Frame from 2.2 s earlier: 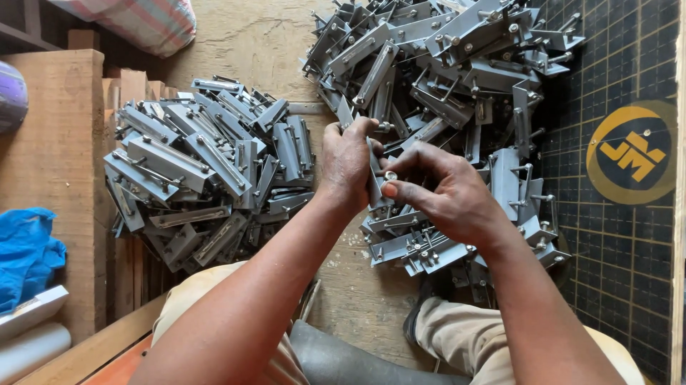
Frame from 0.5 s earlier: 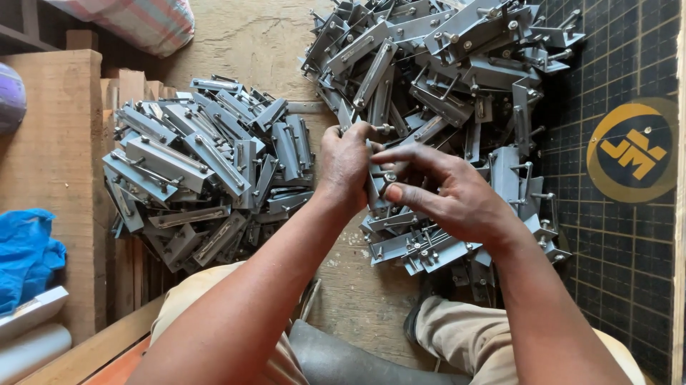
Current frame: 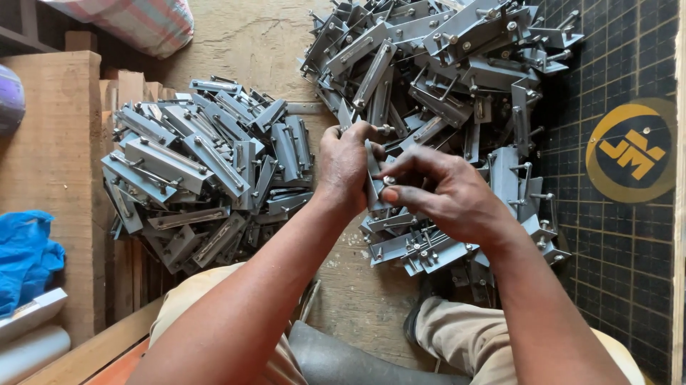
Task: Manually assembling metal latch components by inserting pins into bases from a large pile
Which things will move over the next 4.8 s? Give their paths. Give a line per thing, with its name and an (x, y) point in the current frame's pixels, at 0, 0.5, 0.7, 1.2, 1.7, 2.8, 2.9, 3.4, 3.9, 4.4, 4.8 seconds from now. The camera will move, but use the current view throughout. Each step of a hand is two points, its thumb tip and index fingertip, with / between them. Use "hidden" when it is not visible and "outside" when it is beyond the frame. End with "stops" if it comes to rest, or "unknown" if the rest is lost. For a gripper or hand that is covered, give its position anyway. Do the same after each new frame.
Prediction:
grey metal latch with pins: (373, 176) (376, 177) (373, 177) (376, 179) (374, 179) (374, 178) (376, 180) (374, 179) (375, 177) (387, 152) (421, 140)
left hand: (372, 129)/(358, 128) (376, 131)/(362, 131) (371, 130)/(357, 129) (377, 131)/(363, 131) (374, 132)/(360, 133) (373, 132)/(359, 133) (379, 133)/(364, 134) (374, 130)/(360, 131) (376, 127)/(363, 128) (372, 110)/(370, 115) (371, 114)/(387, 133)
right hand: (387, 194)/(381, 181) (379, 192)/(376, 175) (384, 191)/(376, 177) (383, 199)/(380, 174) (383, 193)/(378, 185) (386, 193)/(377, 185) (384, 193)/(382, 182) (384, 192)/(370, 172) (382, 196)/(381, 185) (446, 122)/(441, 129) (443, 139)/(406, 139)

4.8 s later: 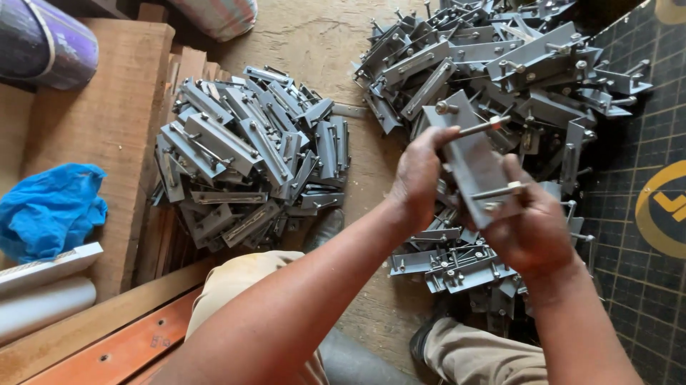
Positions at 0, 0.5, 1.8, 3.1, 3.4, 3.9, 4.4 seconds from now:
grey metal latch with pins: (472, 158) (412, 141) (366, 145) (360, 156) (363, 156) (321, 140) (324, 146)
left hand: (450, 124)/(460, 145) (401, 149)/(387, 149) (465, 167)/(470, 188) (443, 146)/(446, 170) (452, 151)/(456, 174) (446, 156)/(457, 180) (450, 156)/(459, 179)
right hand: (513, 159)/(472, 154) (397, 184)/(398, 141) (369, 181)/(380, 173) (344, 165)/(383, 152) (351, 179)/(383, 151) (318, 169)/(330, 115) (329, 173)/(358, 131)

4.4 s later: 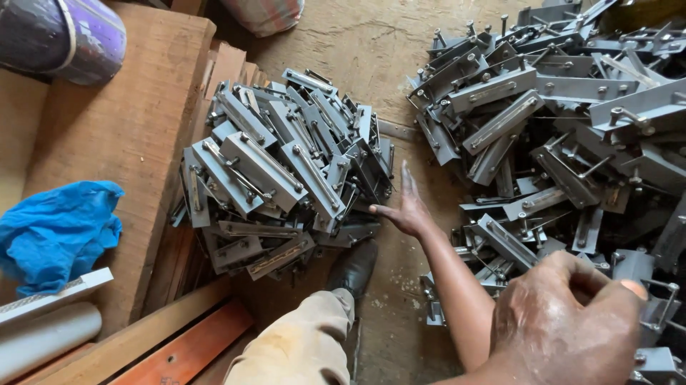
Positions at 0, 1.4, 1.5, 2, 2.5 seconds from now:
long grey metal latch pieces with rust-streaked bar: (504, 121) (654, 201) outside outside outside
left hand: (623, 280)/(614, 300) (616, 276)/(599, 293) (614, 277)/(599, 292) (617, 274)/(602, 289) (609, 243)/(593, 255)
right hand: (373, 204)/(409, 158) (600, 191)/(667, 227) (646, 208)/outside (679, 222)/outside outside

